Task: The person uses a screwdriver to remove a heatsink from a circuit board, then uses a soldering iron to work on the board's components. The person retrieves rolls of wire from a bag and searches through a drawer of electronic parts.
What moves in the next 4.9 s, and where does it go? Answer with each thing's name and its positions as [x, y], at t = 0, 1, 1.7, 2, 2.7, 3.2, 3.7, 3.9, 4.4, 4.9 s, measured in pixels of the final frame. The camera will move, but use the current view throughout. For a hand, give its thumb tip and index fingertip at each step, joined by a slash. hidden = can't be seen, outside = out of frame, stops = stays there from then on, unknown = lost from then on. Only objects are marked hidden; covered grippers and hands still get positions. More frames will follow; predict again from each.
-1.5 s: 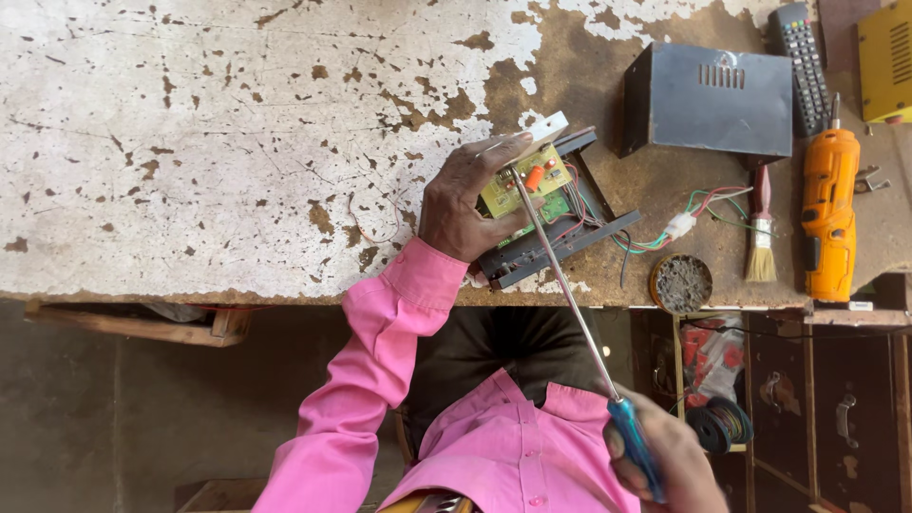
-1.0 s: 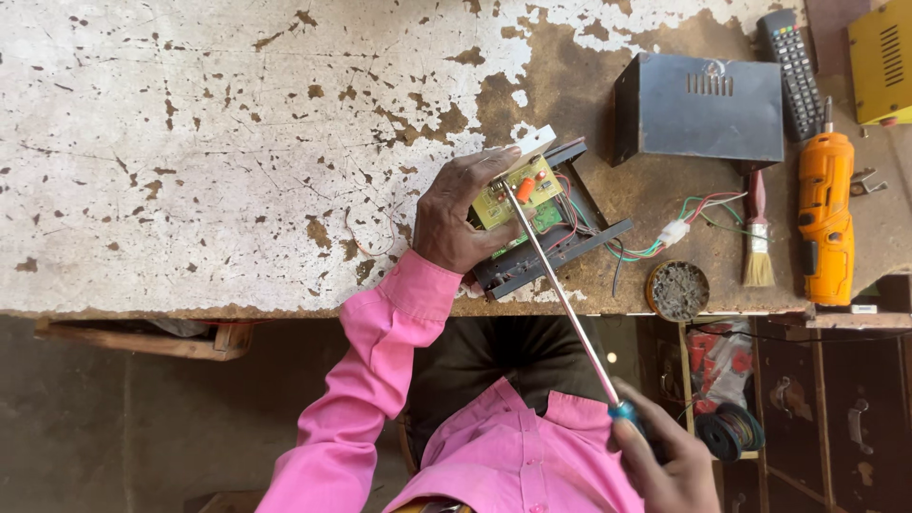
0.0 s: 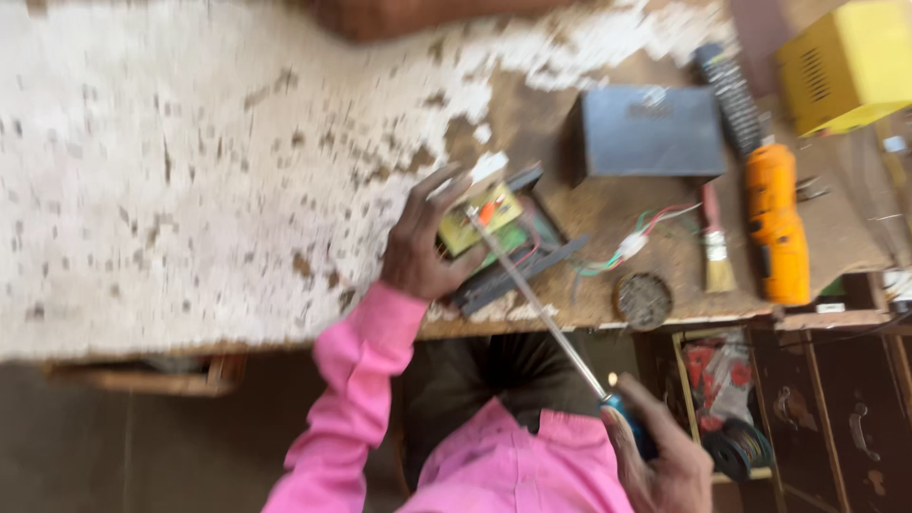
long screwdriver with blue handle: [561, 339] [746, 314] [735, 275] [700, 270] [648, 238] [634, 219] stops
circuit board with finned heatsink: [477, 208] [470, 200] [473, 198] [473, 198] [480, 202] [480, 198] [481, 197] [482, 197] [479, 186] [477, 186]
left hand: [481, 232]/[460, 171] [448, 207]/[443, 195] [367, 235]/[366, 226] [377, 238]/[376, 227] [442, 181]/[487, 168] [458, 184]/[466, 179] [450, 186]/[462, 160] [449, 194]/[454, 157] [440, 201]/[453, 160] [445, 203]/[455, 166]
right hand: [601, 405]/[620, 373] [745, 396]/[791, 378] [745, 354]/[776, 334] [738, 350]/[764, 329] [699, 287]/[715, 258] [682, 273]/[699, 247] [711, 247]/[732, 224] [590, 238]/[594, 213] [456, 207]/[486, 193] [458, 200]/[486, 190]

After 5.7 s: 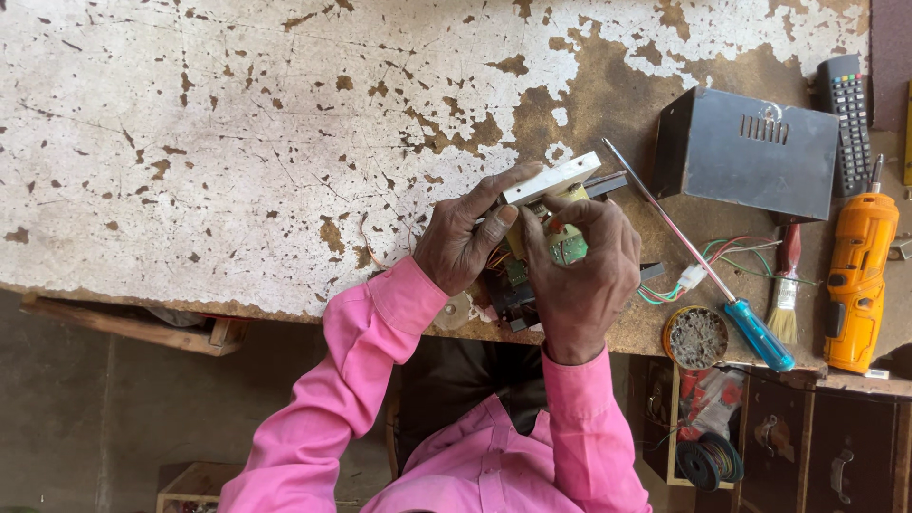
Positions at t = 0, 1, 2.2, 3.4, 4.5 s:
left hand: [512, 208]/[530, 165] [508, 226]/[531, 167] [530, 259]/[528, 169] [539, 263]/[531, 171] [537, 253]/[533, 176]
right hand: [526, 213]/[560, 214] [526, 214]/[575, 207] [530, 215]/[574, 213] [527, 214]/[585, 205] [586, 193]/[634, 165]

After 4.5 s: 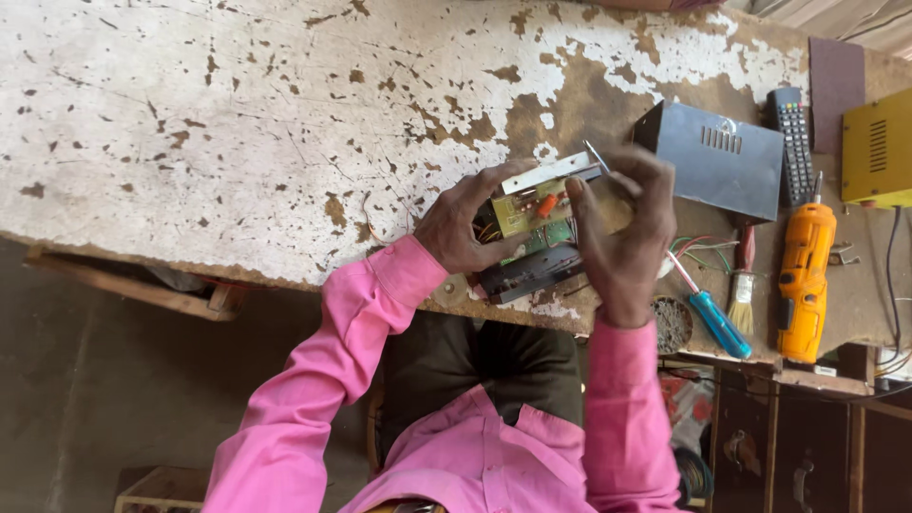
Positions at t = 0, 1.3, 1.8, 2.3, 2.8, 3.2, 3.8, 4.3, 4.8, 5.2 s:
long screwdriver with blue handle: [671, 256] [671, 256] [671, 256] [671, 256] [646, 231] [673, 245] stops
circuit board with finned heatsink: [539, 195] [545, 294] [517, 263] [477, 190] [472, 168] [464, 165] [528, 147] [533, 156] [543, 160] [543, 158]
open black amplifier chassis with wires: [539, 249] [571, 248] [576, 235] [558, 201] [542, 197] [537, 210] [564, 230] [548, 238] [533, 241] [533, 241]
left hand: [524, 236]/[524, 161] [547, 325]/[520, 281] [522, 259]/[502, 235] [479, 181]/[472, 158] [486, 193]/[458, 126] [483, 186]/[457, 106] [521, 172]/[574, 87] [541, 181]/[544, 97] [538, 184]/[531, 133] [535, 174]/[535, 136]
right hand: [569, 176]/[610, 152] [546, 329]/[585, 291] [512, 318]/[556, 283] [591, 279]/[623, 250] [653, 255]/[653, 231] [641, 320]/[675, 281] [574, 234]/[580, 210] [547, 332]/[550, 314] [604, 172]/[616, 135] [582, 164]/[589, 126]

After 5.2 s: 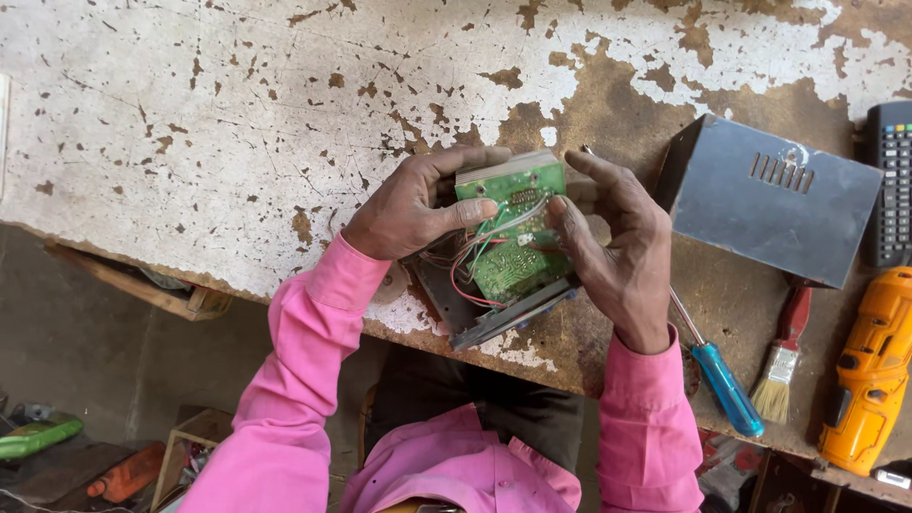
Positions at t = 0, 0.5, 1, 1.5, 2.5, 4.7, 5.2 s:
circuit board with finned heatsink: [510, 190] [515, 191] [519, 195] [520, 190] [521, 194] [531, 199] [535, 194]
left hand: [494, 211]/[511, 159] [498, 204]/[515, 158] [524, 229]/[518, 141] [522, 226]/[512, 147] [524, 240]/[512, 138] [517, 205]/[538, 162] [522, 181]/[547, 150]
right hand: [553, 202]/[570, 155] [559, 203]/[573, 161] [538, 220]/[558, 162] [540, 223]/[568, 170] [533, 220]/[562, 167] unknown

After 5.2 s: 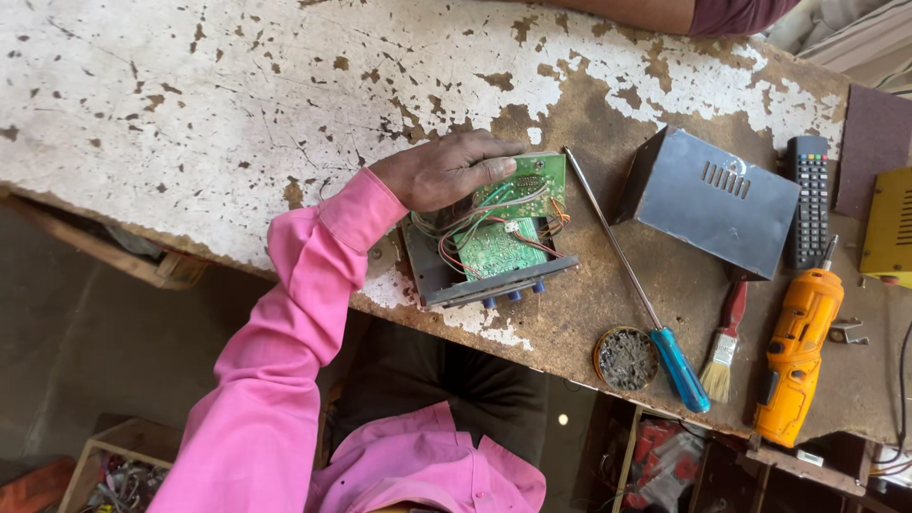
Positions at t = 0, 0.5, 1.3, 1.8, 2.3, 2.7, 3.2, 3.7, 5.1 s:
red and black soldering iron: hidden [841, 476] [590, 302] [583, 290] [590, 290] [585, 287] [591, 296] [598, 304] [604, 256]
left hand: [513, 168]/[532, 148] [510, 174]/[537, 155] [511, 177]/[539, 155] [511, 175]/[541, 151] [511, 178]/[541, 153] [511, 180]/[541, 158] [512, 180]/[545, 158] [516, 180]/[547, 158] [517, 192]/[547, 165]

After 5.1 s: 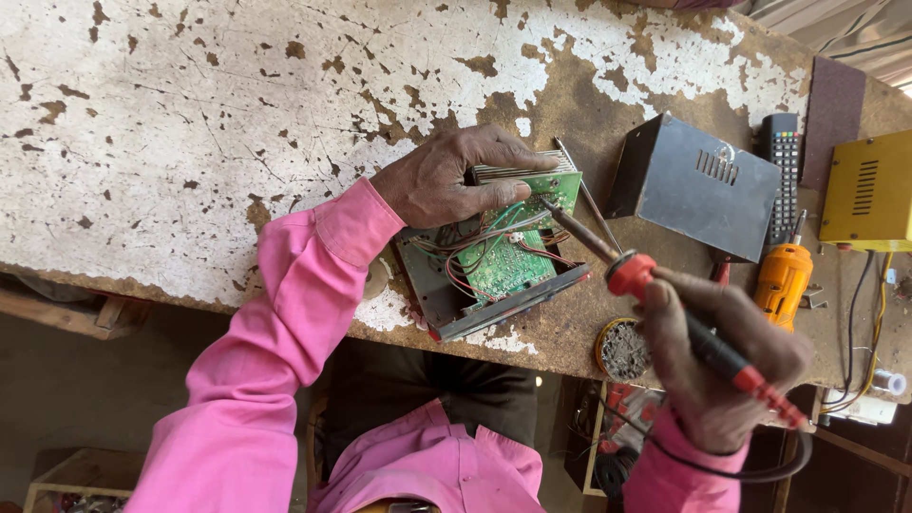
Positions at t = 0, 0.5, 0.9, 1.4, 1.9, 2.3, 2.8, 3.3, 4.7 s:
red and black soldering iron: [630, 274] [707, 404] [602, 382] [650, 353] [669, 389] [675, 376] [742, 330] [724, 327] [650, 338]
small round beige disc: [375, 278] [375, 278] [375, 278] [375, 278] [358, 283] [413, 234] [178, 241] [208, 239] [208, 239]
thin piece of solder wire: hidden hidden hidden hidden hidden hidden [304, 233] hidden [556, 371]
left hand: [523, 200]/[552, 167] [521, 169]/[543, 147] [359, 114]/[385, 75] [325, 238]/[326, 223] [371, 283]/[374, 257] [416, 238]/[418, 205] [205, 223]/[173, 189] [327, 253]/[326, 244] [533, 386]/[530, 377]
right hand: [659, 280]/[660, 276] [760, 427]/[716, 426] [649, 404]/[622, 392] [685, 388]/[642, 363] [710, 429]/[666, 402] [722, 416]/[675, 382] [758, 361]/[720, 329] [752, 372]/[715, 348] [571, 375]/[637, 370]

